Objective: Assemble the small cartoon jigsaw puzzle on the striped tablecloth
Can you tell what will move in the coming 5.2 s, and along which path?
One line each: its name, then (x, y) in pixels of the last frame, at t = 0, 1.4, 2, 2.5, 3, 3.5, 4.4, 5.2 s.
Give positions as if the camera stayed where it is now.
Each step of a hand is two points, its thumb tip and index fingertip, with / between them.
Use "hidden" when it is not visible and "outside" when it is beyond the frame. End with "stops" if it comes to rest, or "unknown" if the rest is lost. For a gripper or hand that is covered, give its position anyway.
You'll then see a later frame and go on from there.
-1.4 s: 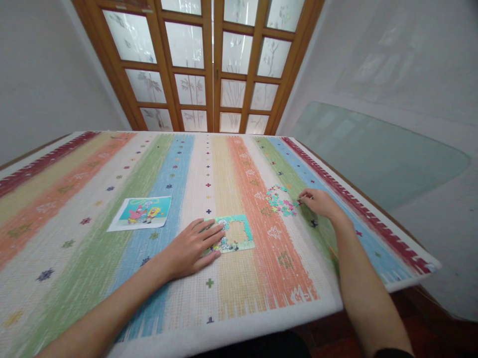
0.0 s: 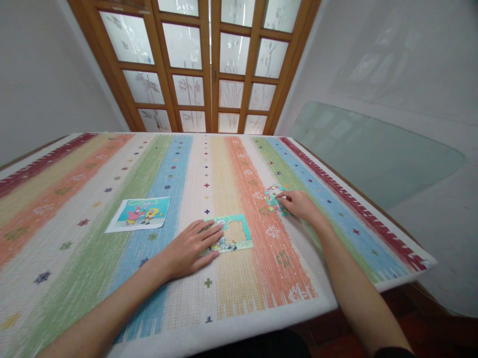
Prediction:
small jigsaw puzzle piece: hidden (277, 197) (266, 196) (229, 225) (225, 230) (224, 229) (227, 235) (228, 239)
left hand: (217, 253)/(225, 237) (217, 254)/(225, 236) (217, 253)/(226, 236) (217, 254)/(224, 236) (217, 254)/(224, 236) (217, 254)/(224, 237) (218, 254)/(226, 236) (218, 252)/(227, 246)
right hand: (280, 200)/(275, 199) (276, 199)/(276, 199) (263, 200)/(262, 196) (231, 230)/(224, 226) (224, 235)/(222, 233) (230, 235)/(223, 231) (231, 238)/(229, 236) (231, 239)/(231, 237)

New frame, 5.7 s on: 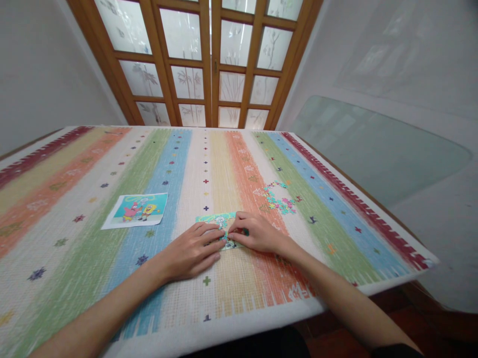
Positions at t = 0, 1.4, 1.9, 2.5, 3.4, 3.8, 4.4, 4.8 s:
left hand: (218, 254)/(229, 246) (220, 258)/(229, 245) (218, 258)/(228, 245) (218, 257)/(228, 244) (221, 258)/(229, 245) (220, 258)/(230, 245) (219, 255)/(229, 245) (213, 244)/(227, 233)
right hand: (230, 236)/(229, 237) (231, 236)/(225, 238) (234, 234)/(228, 235) (233, 235)/(226, 236) (234, 236)/(223, 237) (256, 211)/(253, 213) (288, 209)/(285, 211) (286, 210)/(285, 207)

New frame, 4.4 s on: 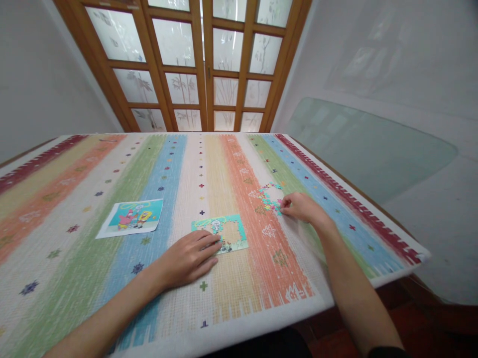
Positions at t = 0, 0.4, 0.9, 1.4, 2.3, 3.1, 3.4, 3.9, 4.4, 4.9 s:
small jigsaw puzzle piece: (281, 207) (280, 206) (281, 206) (279, 206) (279, 206) (277, 205) (263, 205) (229, 233) (221, 233) (220, 234)
left hand: (216, 259)/(225, 249) (209, 248)/(222, 237) (208, 244)/(219, 238) (212, 252)/(220, 240) stops
right hand: (283, 210)/(281, 212) (282, 211)/(281, 208) (281, 211)/(281, 208) (281, 210)/(282, 207) (281, 210)/(280, 208) (279, 207)/(279, 206) (264, 208)/(264, 207) (236, 231)/(233, 234) (227, 233)/(225, 235) (225, 234)/(224, 239)

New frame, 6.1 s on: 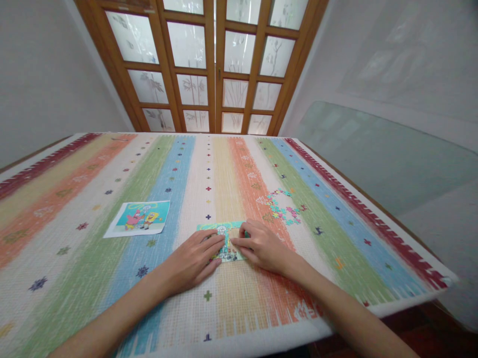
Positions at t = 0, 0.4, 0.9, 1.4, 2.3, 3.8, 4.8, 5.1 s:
small jigsaw puzzle piece: hidden hidden hidden hidden (272, 198) (230, 238) stops
right hand: (237, 246)/(237, 249) (236, 245)/(237, 249) (240, 239)/(240, 243) (274, 205)/(269, 202) (271, 202)/(270, 202) (231, 241)/(230, 239) stops

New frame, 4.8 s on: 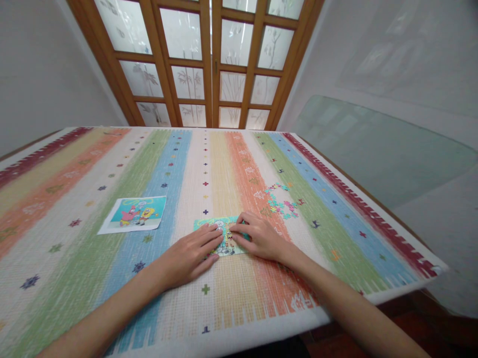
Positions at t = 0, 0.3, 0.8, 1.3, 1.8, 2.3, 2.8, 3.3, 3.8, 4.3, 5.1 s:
small jigsaw puzzle piece: hidden hidden hidden hidden hidden hidden hidden hidden hidden (283, 200) (242, 214)
right hand: (233, 235)/(229, 234) (231, 237)/(228, 233) (230, 237)/(229, 234) (231, 236)/(228, 233) (231, 236)/(228, 233) (231, 237)/(230, 234) (275, 192)/(272, 196) (276, 189)/(272, 185) (280, 194)/(280, 193) (284, 199)/(286, 202) (245, 214)/(242, 215)

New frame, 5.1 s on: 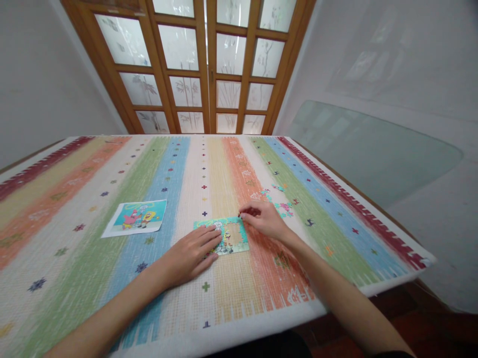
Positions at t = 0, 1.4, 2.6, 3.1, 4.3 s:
small jigsaw puzzle piece: (240, 215) (226, 239) stops
right hand: (242, 215)/(239, 216) (229, 239)/(224, 241) (233, 241)/(233, 243) stops

